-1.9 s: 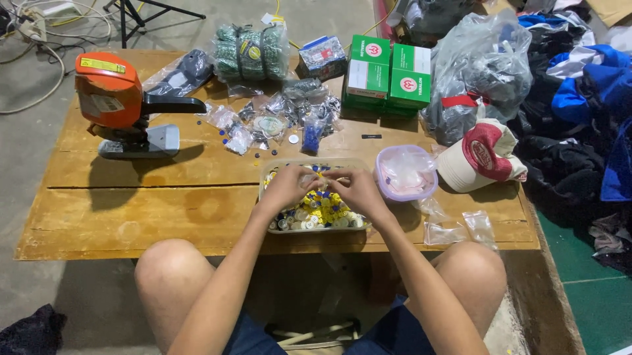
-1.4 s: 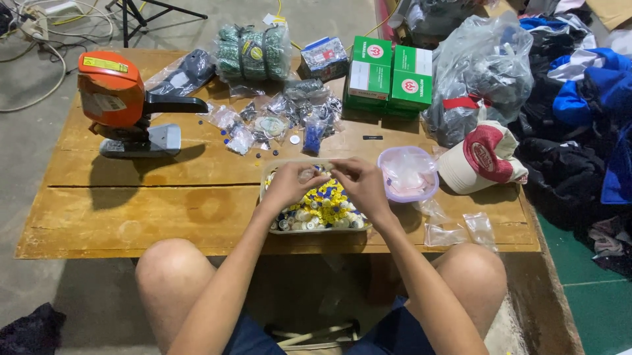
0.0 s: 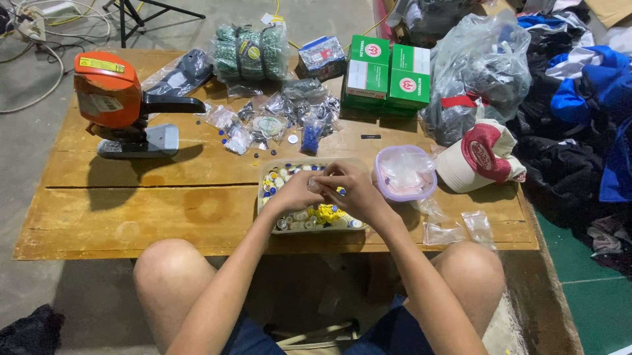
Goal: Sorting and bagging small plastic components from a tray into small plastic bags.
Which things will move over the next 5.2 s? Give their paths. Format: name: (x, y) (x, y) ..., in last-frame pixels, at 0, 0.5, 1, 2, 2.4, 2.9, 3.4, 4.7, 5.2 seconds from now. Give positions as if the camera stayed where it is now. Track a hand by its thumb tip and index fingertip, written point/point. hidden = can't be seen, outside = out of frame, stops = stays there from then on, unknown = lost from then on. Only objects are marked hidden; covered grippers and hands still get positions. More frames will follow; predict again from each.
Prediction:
small clear bag of cream buttons: (315, 183) (314, 186) (309, 196) (308, 173) (312, 180) (314, 178) (300, 161) (290, 179) (302, 174)
left hand: (331, 203)/(332, 190) (329, 203)/(330, 195) (312, 211)/(311, 202) (323, 178)/(323, 164) (325, 187)/(328, 181) (332, 192)/(335, 163) (321, 166)/(307, 156) (295, 188)/(292, 178) (304, 178)/(309, 168)
right hand: (321, 189)/(313, 182) (318, 189)/(318, 184) (329, 206)/(325, 201) (328, 172)/(330, 164) (318, 178)/(316, 174) (318, 181)/(314, 175) (341, 180)/(342, 174) (349, 209)/(348, 205) (343, 193)/(339, 187)

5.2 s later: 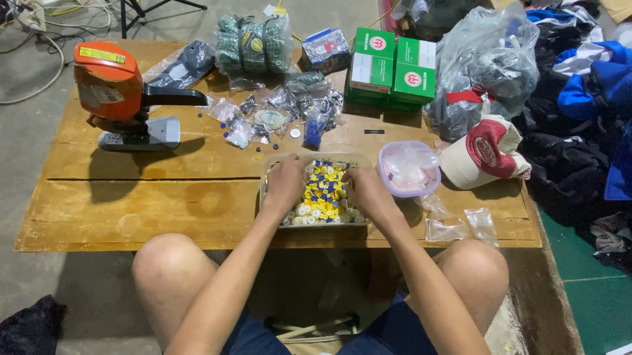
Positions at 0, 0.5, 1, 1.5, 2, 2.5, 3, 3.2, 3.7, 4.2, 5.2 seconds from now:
small clear bag of cream buttons: (304, 169) (308, 167) (312, 171) (310, 166) (310, 164) (326, 168) (320, 163) (315, 169) (315, 176) (318, 180) (318, 181)
left hand: (306, 173)/(312, 163) (319, 167)/(316, 166) (329, 175)/(326, 172) (332, 171)/(328, 164) (327, 161)/(327, 155) (329, 168)/(334, 164) (332, 167)/(328, 161) (331, 177)/(323, 172) (332, 185)/(328, 173) (331, 193)/(331, 178) (330, 197)/(337, 178)
right hand: (346, 189)/(342, 183) (341, 180)/(338, 172) (328, 169)/(327, 161) (336, 166)/(333, 159) (330, 165)/(329, 157) (333, 159)/(332, 158) (334, 157)/(338, 149) (328, 168)/(329, 156) (328, 183)/(318, 173) (326, 192)/(323, 182) (322, 187)/(316, 180)

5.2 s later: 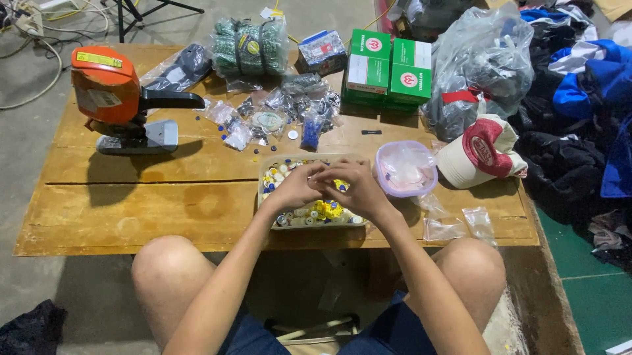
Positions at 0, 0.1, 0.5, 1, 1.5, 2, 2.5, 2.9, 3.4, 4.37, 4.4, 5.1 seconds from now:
small clear bag of cream buttons: (315, 182) (317, 179) (316, 178) (318, 175) (312, 167) (299, 162) (313, 178) (321, 194) (319, 188) (302, 169) (302, 168) (312, 179)
left hand: (327, 198)/(335, 179) (325, 195)/(332, 177) (330, 189)/(333, 186) (331, 181)/(335, 173) (326, 164)/(330, 162) (314, 154)/(322, 156) (327, 182)/(326, 174) (327, 206)/(326, 190) (324, 193)/(327, 192) (327, 168)/(319, 163) (326, 167)/(318, 162) (329, 192)/(328, 182)
right hand: (320, 188)/(313, 182) (324, 177)/(321, 172) (322, 177)/(318, 166) (330, 169)/(330, 155) (350, 149)/(345, 142) (352, 197)/(350, 188) (334, 193)/(329, 185) (336, 195)/(337, 190) (343, 205)/(339, 203) (322, 172)/(323, 160) (322, 171)/(323, 160) (320, 181)/(313, 173)

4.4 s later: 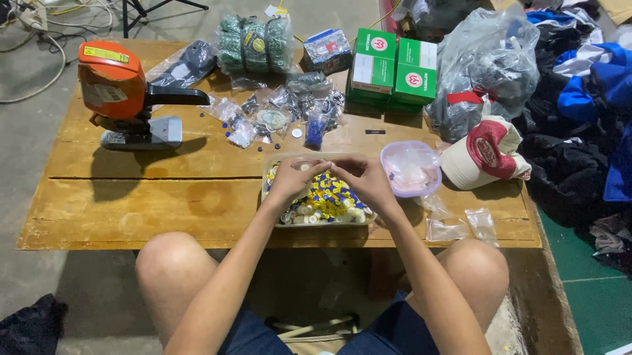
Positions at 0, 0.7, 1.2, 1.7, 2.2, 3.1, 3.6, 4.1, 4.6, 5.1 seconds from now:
small clear bag of cream buttons: (307, 167) (318, 177) (320, 179) (320, 178) (329, 167) (330, 162) (369, 133) (346, 127) (341, 125) (341, 125)
left hand: (331, 166)/(323, 161) (334, 191)/(333, 181) (328, 191)/(343, 175) (329, 187)/(341, 177) (340, 168)/(339, 157) (324, 147)/(330, 145) (296, 140)/(298, 138) (318, 163)/(315, 166) (325, 193)/(313, 177) (318, 196)/(318, 178)
right hand: (328, 170)/(329, 158) (325, 179)/(319, 171) (321, 188)/(314, 169) (323, 187)/(314, 171) (341, 161)/(342, 146) (340, 149)/(341, 145) (378, 131)/(377, 130) (355, 124)/(356, 126) (371, 136)/(371, 132) (408, 165)/(412, 160)

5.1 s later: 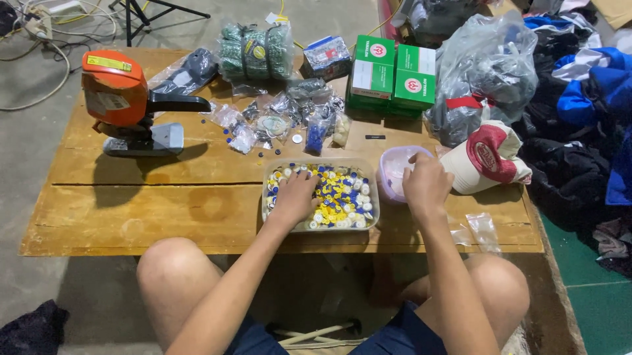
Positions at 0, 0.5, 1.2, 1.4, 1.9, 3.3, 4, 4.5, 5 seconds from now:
clear plastic bag with blue buttons: hidden hidden (395, 156) (375, 161) (346, 167) (333, 163) (338, 167) (342, 163) (343, 160)
left hand: (318, 201)/(318, 183) (324, 183)/(318, 176) (356, 188)/(351, 170) (362, 186)/(354, 159) (341, 177)/(339, 159) (329, 168)/(341, 159) (336, 161)/(341, 155) (332, 161)/(329, 157) (334, 173)/(329, 162)
right hand: (408, 169)/(412, 165) (419, 161)/(421, 156) (403, 157)/(412, 143) (390, 158)/(393, 145) (361, 162)/(348, 158) (343, 166)/(344, 160) (341, 171)/(343, 166) (355, 159)/(357, 154) (356, 158)/(359, 154)

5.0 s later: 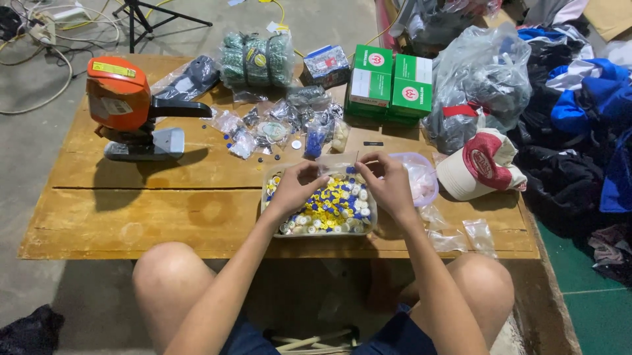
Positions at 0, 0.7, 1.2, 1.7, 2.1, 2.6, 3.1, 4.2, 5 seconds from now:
clear plastic bag with blue buttons: (341, 166) (339, 168) (339, 169) (341, 168) (344, 169) (332, 174) (313, 174) (313, 188) (313, 179)
left hand: (332, 178)/(327, 168) (325, 174)/(325, 171) (318, 165)/(322, 163) (325, 168)/(325, 167) (317, 152)/(318, 152) (330, 163)/(337, 168) (327, 170)/(317, 165) (317, 196)/(317, 184) (324, 178)/(319, 176)
right hand: (354, 164)/(357, 160) (354, 162)/(354, 161) (356, 162)/(355, 163) (364, 155)/(363, 154) (366, 155)/(367, 153) (341, 170)/(337, 162) (344, 210)/(339, 201) (332, 201)/(330, 196) (329, 181)/(328, 176)

